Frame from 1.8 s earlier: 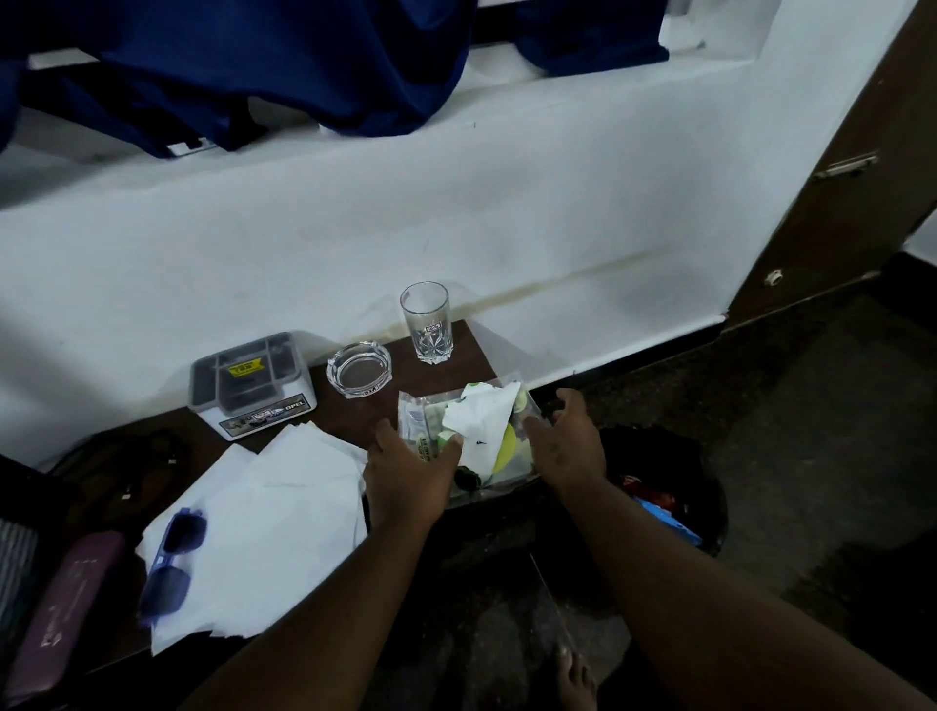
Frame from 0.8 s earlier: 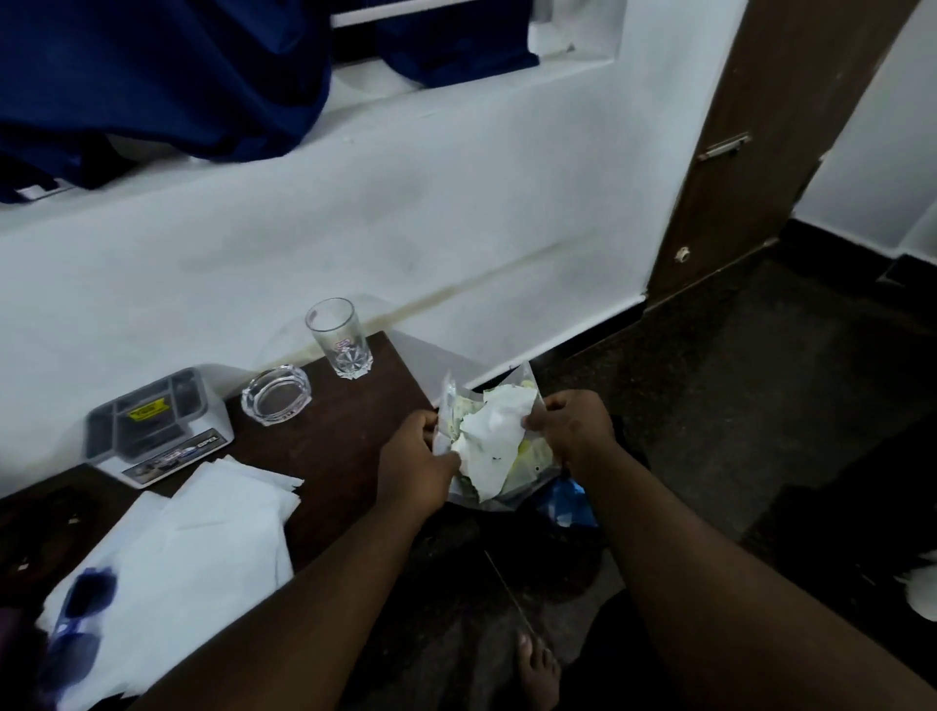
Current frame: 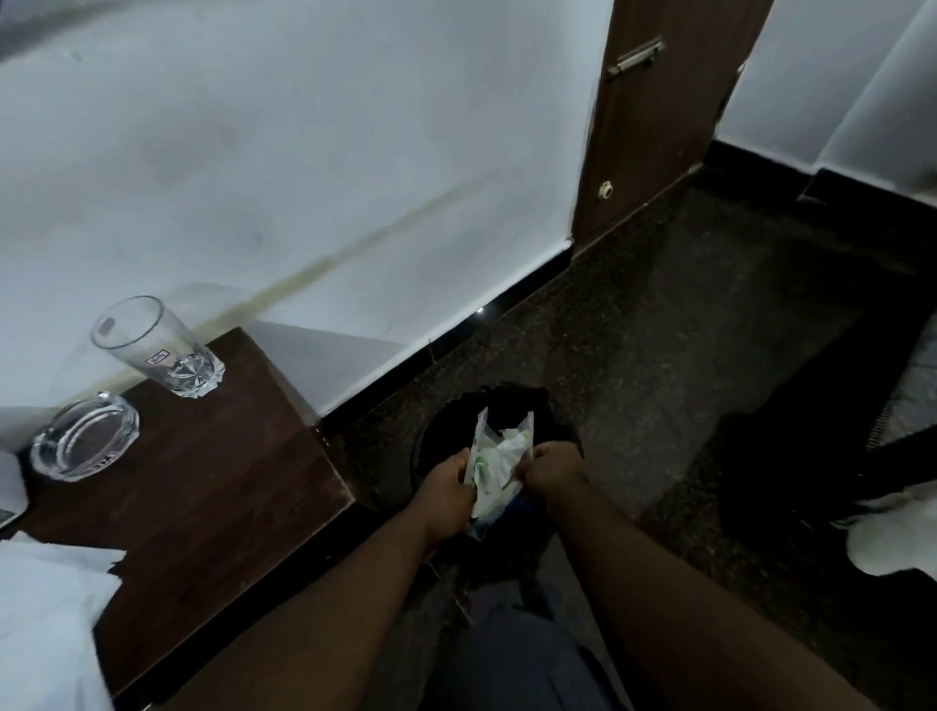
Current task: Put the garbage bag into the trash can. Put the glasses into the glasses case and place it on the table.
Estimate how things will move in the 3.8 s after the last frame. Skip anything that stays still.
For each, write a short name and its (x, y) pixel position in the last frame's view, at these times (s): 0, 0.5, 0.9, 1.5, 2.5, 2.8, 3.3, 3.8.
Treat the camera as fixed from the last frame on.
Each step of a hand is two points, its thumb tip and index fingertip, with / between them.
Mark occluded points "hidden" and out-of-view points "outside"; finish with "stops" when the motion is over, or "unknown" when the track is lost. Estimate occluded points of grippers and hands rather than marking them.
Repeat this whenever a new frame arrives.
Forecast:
clear plastic garbage bag with paper scraps: (498, 469) (480, 461) (467, 478) (428, 502) stops
left hand: (468, 496)/(491, 466) (461, 478)/(437, 440) (452, 493)/(432, 431) (259, 510)/(259, 420) outside outside outside outside
right hand: (516, 471)/(517, 467) (501, 452)/(530, 447) (460, 446)/(482, 442) (266, 451)/(334, 401) outside outside outside outside

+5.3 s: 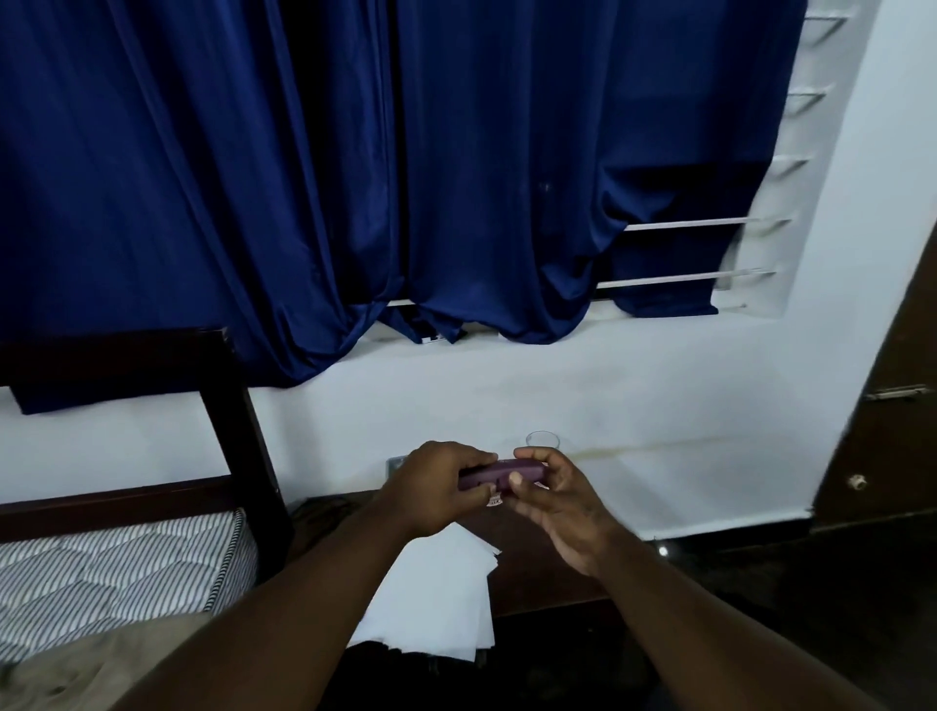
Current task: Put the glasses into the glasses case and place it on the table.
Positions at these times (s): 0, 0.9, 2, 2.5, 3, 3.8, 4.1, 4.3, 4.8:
purple glasses case: (495, 475) (501, 463) (356, 514) (278, 579) (274, 585) (342, 514) (372, 486) (392, 472) (434, 471)
blue-framed sunglasses: (358, 588) (358, 588) (358, 588) (355, 592) (357, 599) (361, 506) (383, 493) (404, 488) (440, 490)
left hand: (492, 486)/(497, 458) (492, 463)/(490, 429) (299, 507)/(330, 511) (217, 578)/(241, 588) (215, 586)/(232, 590) (288, 503)/(311, 504) (321, 465)/(347, 469) (342, 449)/(367, 460) (374, 445)/(401, 451)
right hand: (510, 482)/(515, 458) (527, 473)/(531, 437) (384, 538)/(378, 497) (363, 558)/(353, 566) (351, 561)/(346, 571) (373, 480)/(360, 489) (390, 464)/(381, 473) (404, 460)/(399, 466) (441, 475)/(436, 474)

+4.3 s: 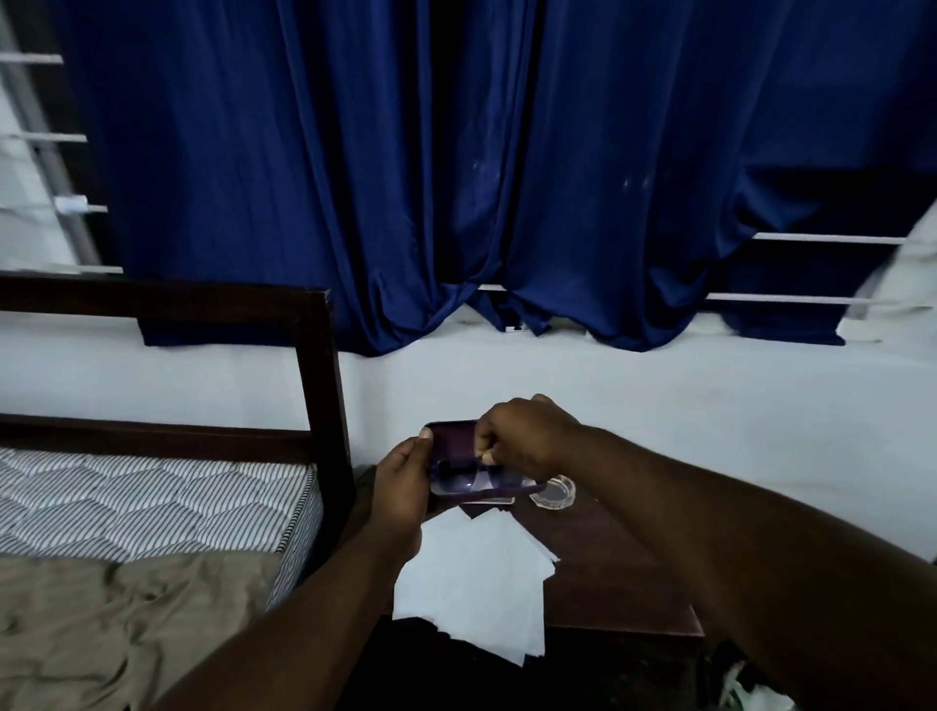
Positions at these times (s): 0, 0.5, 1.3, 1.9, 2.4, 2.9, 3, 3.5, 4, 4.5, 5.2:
purple glasses case: (474, 460) (528, 473) (549, 459) (544, 473) (537, 467) (527, 466) (526, 466) (513, 464) (429, 465) (354, 498) (339, 552)
blue-framed sunglasses: (482, 478) (527, 492) (536, 474) hidden hidden hidden hidden hidden hidden hidden hidden
left hand: (429, 428)/(449, 443) (463, 430)/(488, 441) (476, 417)/(498, 429) (468, 413)/(501, 443) (499, 452)/(488, 445) (491, 452)/(481, 443) (491, 453)/(481, 443) (480, 457)/(468, 444) (397, 479)/(396, 473) (334, 533)/(324, 525) (338, 594)/(320, 583)
right hand: (490, 451)/(485, 456) (531, 474)/(526, 472) (572, 437)/(558, 434) (591, 418)/(557, 446) (555, 453)/(554, 445) (546, 455)/(544, 447) (545, 455)/(543, 447) (533, 457)/(531, 446) (455, 447)/(465, 441) (374, 473)/(386, 470) (356, 536)/(368, 526)

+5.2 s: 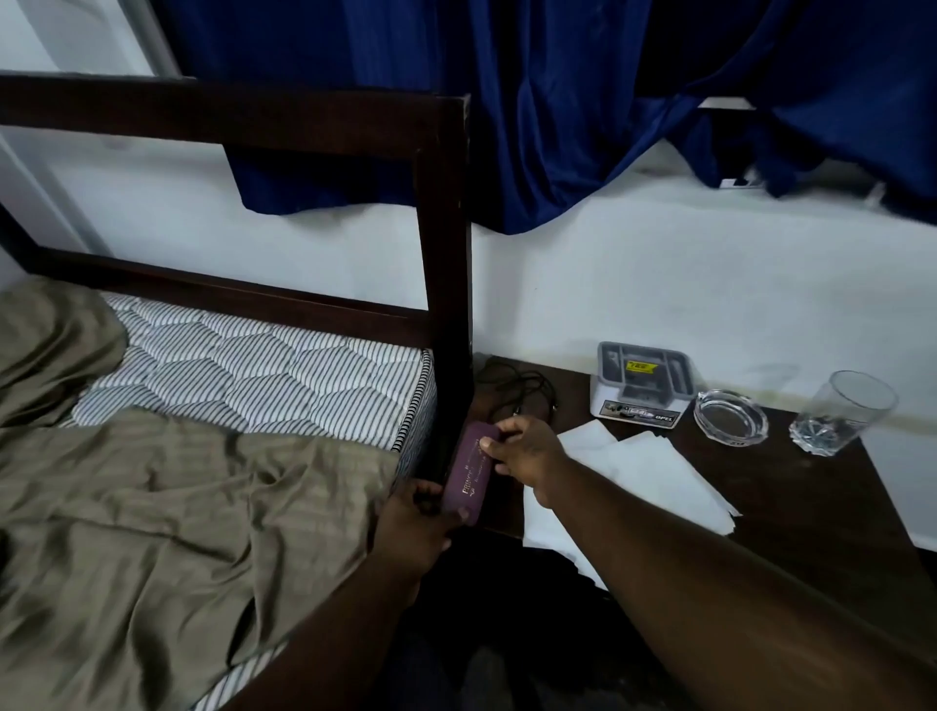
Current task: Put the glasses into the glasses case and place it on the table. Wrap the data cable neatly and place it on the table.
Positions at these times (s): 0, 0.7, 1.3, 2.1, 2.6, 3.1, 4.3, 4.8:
purple glasses case: (470, 474) (470, 480) (481, 457) (478, 504) stops
black data cable: (520, 393) (520, 393) (520, 393) (526, 387) (538, 354) (590, 334) hidden hidden
left hand: (465, 514)/(444, 496) (467, 527)/(447, 503) (495, 455)/(471, 424) (520, 400)/(515, 388) (532, 367)/(542, 362) (574, 334)/(595, 326) unknown
right hand: (483, 446)/(495, 434) (480, 453)/(496, 442) (537, 410)/(552, 396) (540, 409)/(543, 399) (552, 377)/(556, 365) (617, 359)/(631, 325) unknown

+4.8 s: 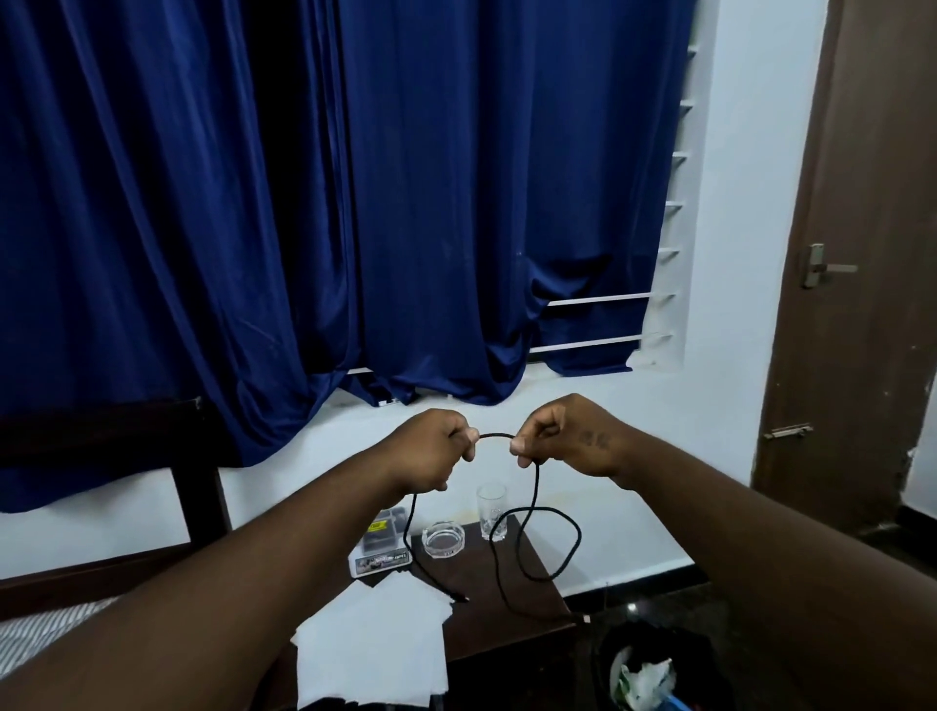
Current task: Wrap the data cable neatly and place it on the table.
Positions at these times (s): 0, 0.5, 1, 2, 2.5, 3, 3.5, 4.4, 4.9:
black data cable: (512, 520) (510, 530) (513, 531) (505, 502) (516, 498) (527, 499) (517, 500) (525, 496) (468, 452)
left hand: (473, 427)/(468, 458) (481, 428)/(475, 458) (483, 422)/(478, 450) (474, 417)/(469, 446) (473, 419)/(467, 451) (468, 416)/(463, 445) (472, 420)/(466, 448) (474, 417)/(473, 445) (448, 374)/(466, 389)
right hand: (511, 442)/(516, 451) (501, 442)/(502, 452) (492, 435)/(491, 446) (492, 431)/(491, 442) (495, 433)/(488, 444) (494, 434)/(487, 444) (489, 435)/(482, 447) (492, 422)/(491, 435) (468, 448)/(458, 475)

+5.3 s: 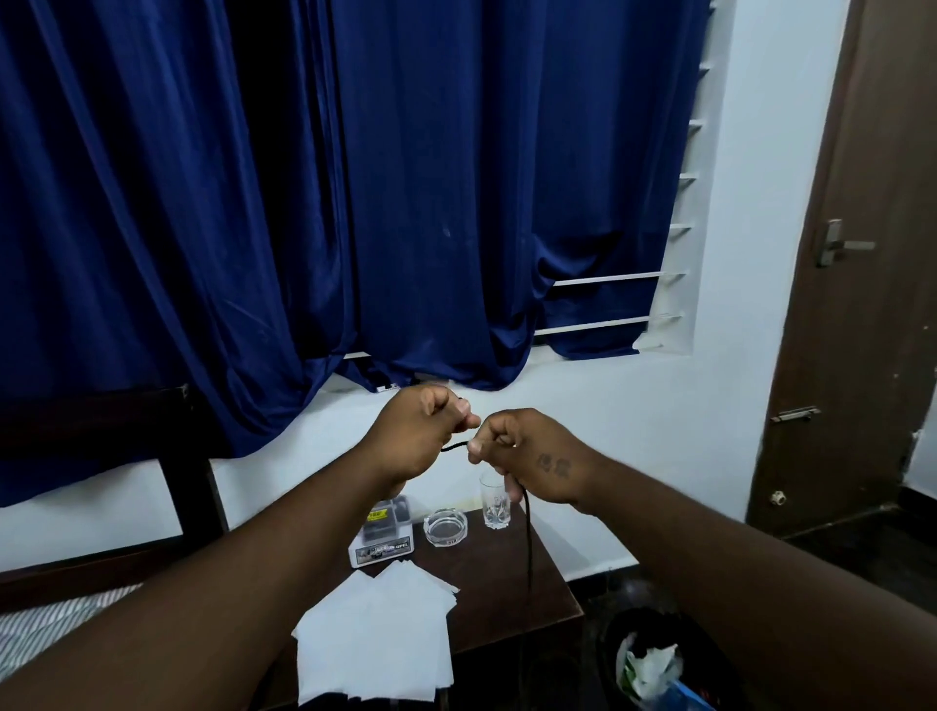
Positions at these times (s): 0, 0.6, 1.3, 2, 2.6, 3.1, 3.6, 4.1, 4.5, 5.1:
black data cable: (485, 454) (484, 435) (480, 475) (468, 432) (473, 442) (458, 438) (467, 493) (471, 491) (478, 477) (475, 482)
left hand: (460, 401)/(468, 425) (475, 408)/(482, 429) (467, 407)/(466, 431) (455, 425)/(464, 452) (461, 398)/(473, 416) (453, 383)/(465, 393) (462, 449)/(467, 455) (458, 463)/(459, 474) (452, 451)/(445, 465) (469, 453)/(462, 463)
right hand: (470, 441)/(476, 462) (496, 392)/(500, 416) (460, 443)/(449, 470) (468, 429)/(483, 444) (494, 428)/(486, 441) (464, 462)/(455, 474) (452, 484)/(453, 495) (462, 487)/(464, 496) (487, 466)/(471, 462) (492, 483)/(482, 488)

